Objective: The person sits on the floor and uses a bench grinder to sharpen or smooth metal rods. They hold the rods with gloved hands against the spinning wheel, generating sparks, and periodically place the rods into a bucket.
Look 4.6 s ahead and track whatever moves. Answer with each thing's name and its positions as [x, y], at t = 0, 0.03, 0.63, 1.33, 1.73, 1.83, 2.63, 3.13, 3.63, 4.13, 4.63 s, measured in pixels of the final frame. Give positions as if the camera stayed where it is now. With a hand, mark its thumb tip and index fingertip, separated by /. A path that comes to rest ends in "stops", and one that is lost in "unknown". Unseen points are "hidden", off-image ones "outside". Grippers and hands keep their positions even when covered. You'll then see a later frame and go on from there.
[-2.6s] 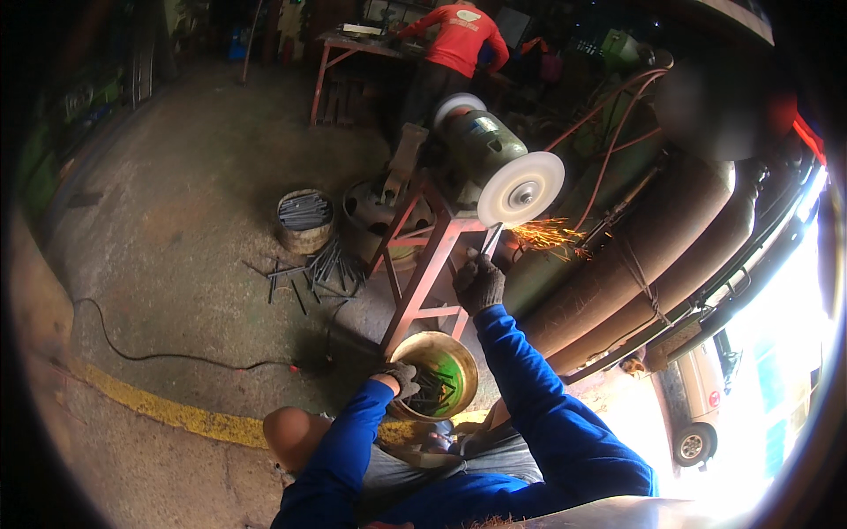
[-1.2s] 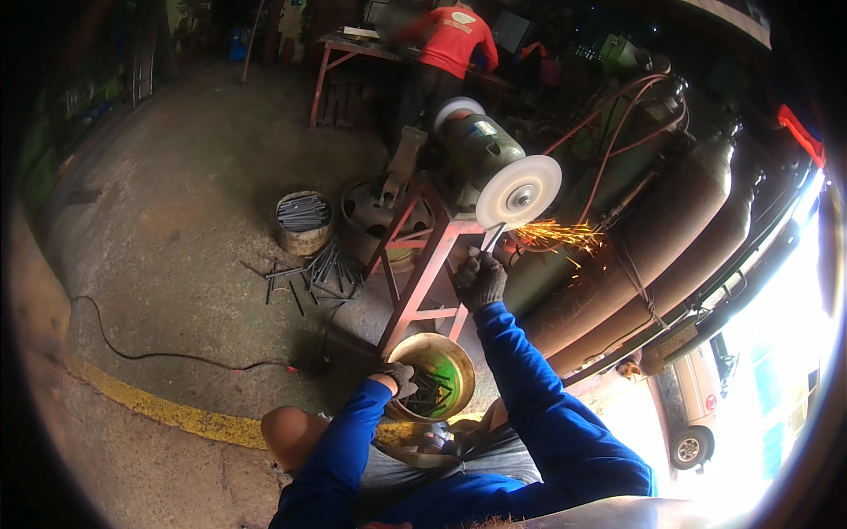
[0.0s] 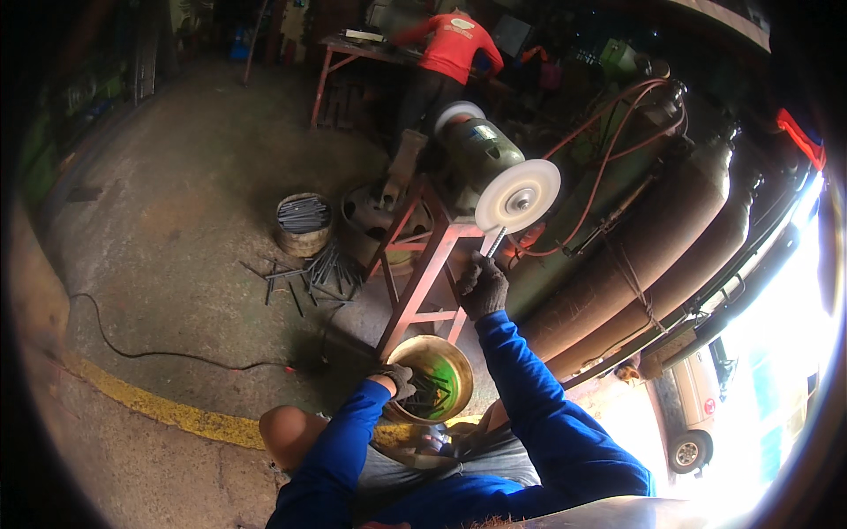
short metal rod: [494, 246] [492, 245] [497, 243] [490, 243] [491, 246] [490, 244] [491, 245] [498, 252] [522, 275] [511, 260] [496, 241]
left hand: [415, 391]/[406, 378] [415, 390]/[405, 378] [418, 390]/[408, 377] [415, 391]/[406, 379] [413, 390]/[405, 379] [413, 389]/[405, 378] [414, 391]/[406, 378] [405, 397]/[397, 388] [418, 416]/[414, 410] [409, 413]/[404, 404] [416, 395]/[408, 384]
right hand: [483, 259]/[475, 258] [484, 258]/[475, 257] [477, 264]/[471, 260] [478, 264]/[475, 259] [488, 263]/[475, 258] [490, 260]/[476, 257] [483, 257]/[475, 256] [482, 275]/[479, 270] [518, 294]/[502, 297] [508, 281]/[497, 274] [493, 257]/[477, 253]

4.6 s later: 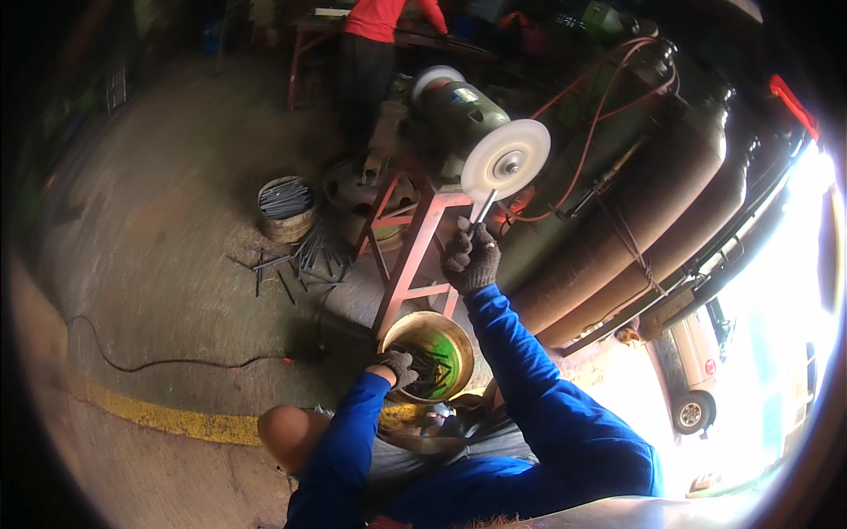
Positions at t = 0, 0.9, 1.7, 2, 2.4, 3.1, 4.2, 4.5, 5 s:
right hand: [482, 225]/[466, 223] [481, 223]/[466, 221] [473, 226]/[463, 225] [480, 224]/[467, 224] [476, 224]/[465, 227] [475, 222]/[468, 220] [461, 229]/[455, 227] [457, 232]/[452, 228] [464, 230]/[461, 225]

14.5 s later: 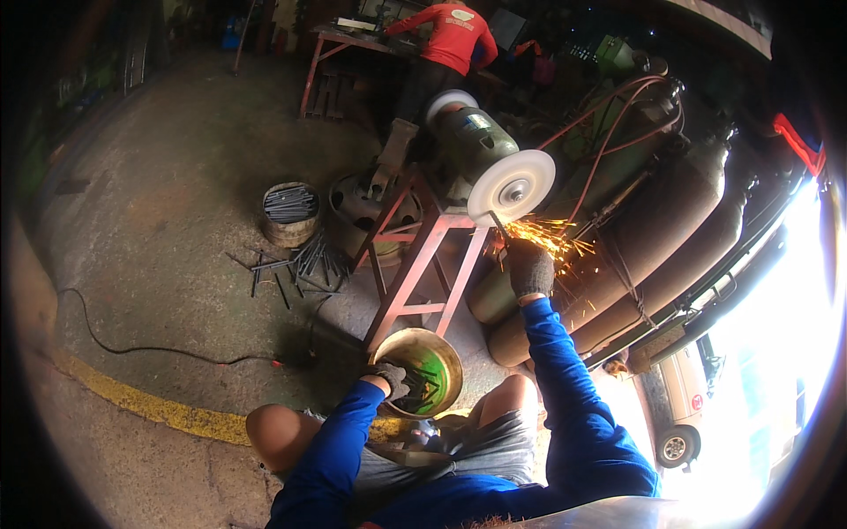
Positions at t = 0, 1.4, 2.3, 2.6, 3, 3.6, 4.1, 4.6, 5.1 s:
short metal rod: [502, 227] [500, 227] [494, 234] [508, 250] [502, 241] [503, 228] stops
right hand: [512, 247]/[514, 244] [512, 250]/[514, 247] [507, 258]/[508, 251] [515, 276]/[511, 270] [511, 266]/[511, 258] [518, 248]/[516, 241] stops

